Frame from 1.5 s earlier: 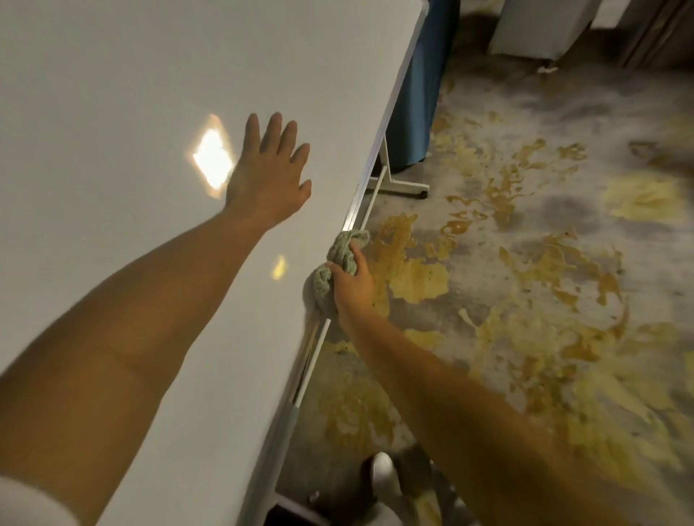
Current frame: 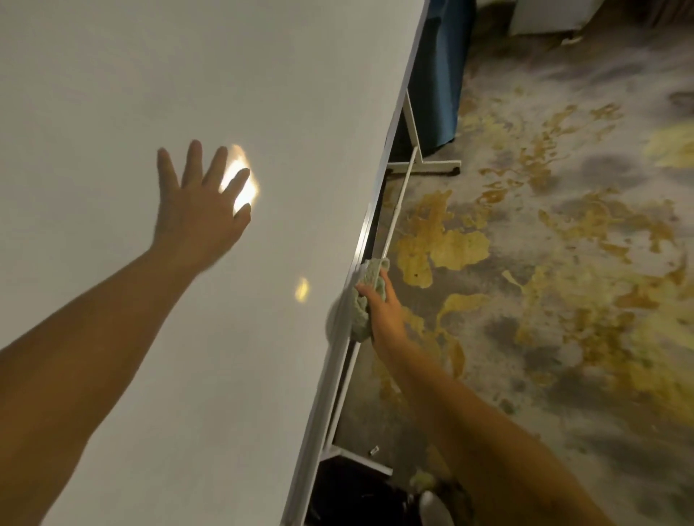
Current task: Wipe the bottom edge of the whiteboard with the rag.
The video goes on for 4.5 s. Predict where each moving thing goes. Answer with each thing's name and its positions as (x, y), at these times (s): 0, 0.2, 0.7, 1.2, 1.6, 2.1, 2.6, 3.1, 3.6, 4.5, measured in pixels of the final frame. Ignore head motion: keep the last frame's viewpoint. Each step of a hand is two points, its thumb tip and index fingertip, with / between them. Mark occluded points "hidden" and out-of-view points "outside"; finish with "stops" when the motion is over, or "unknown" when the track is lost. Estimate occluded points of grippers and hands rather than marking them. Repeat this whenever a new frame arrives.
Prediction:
gray-green rag: (368, 296) (362, 301) (342, 340) (323, 389) (308, 449) (306, 487) (254, 427) (253, 477) (276, 451) (333, 297)
left hand: (245, 201)/(240, 161) (244, 210)/(241, 169) (234, 222)/(232, 181) (225, 241)/(221, 194) (222, 248)/(214, 206) (170, 265)/(161, 216) (147, 257)/(136, 208) (103, 251)/(77, 210) (103, 245)/(80, 203) (105, 243)/(73, 196)
right hand: (357, 285)/(375, 269) (349, 296)/(369, 272) (332, 337)/(347, 309) (310, 387)/(333, 354) (290, 456)/(319, 417) (285, 506)/(299, 452) (258, 464)/(248, 418) (240, 512)/(248, 486) (252, 521)/(258, 508) (315, 328)/(321, 324)

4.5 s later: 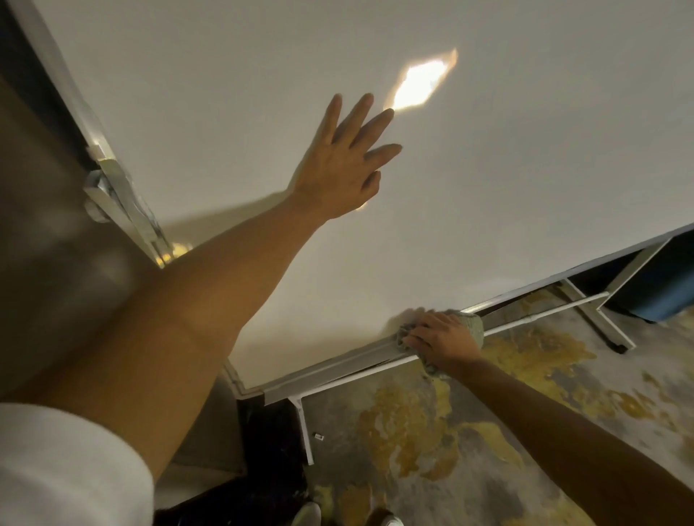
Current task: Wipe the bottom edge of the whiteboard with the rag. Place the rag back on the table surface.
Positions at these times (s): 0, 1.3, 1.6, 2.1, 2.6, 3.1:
gray-green rag: (445, 336) (482, 215) (587, 225) outside outside outside
left hand: (384, 169)/(401, 129) (470, 153)/(465, 160) (628, 191)/(607, 198) outside outside outside
right hand: (411, 340)/(416, 342) (499, 173)/(500, 162) (656, 188)/(671, 166) outside outside outside

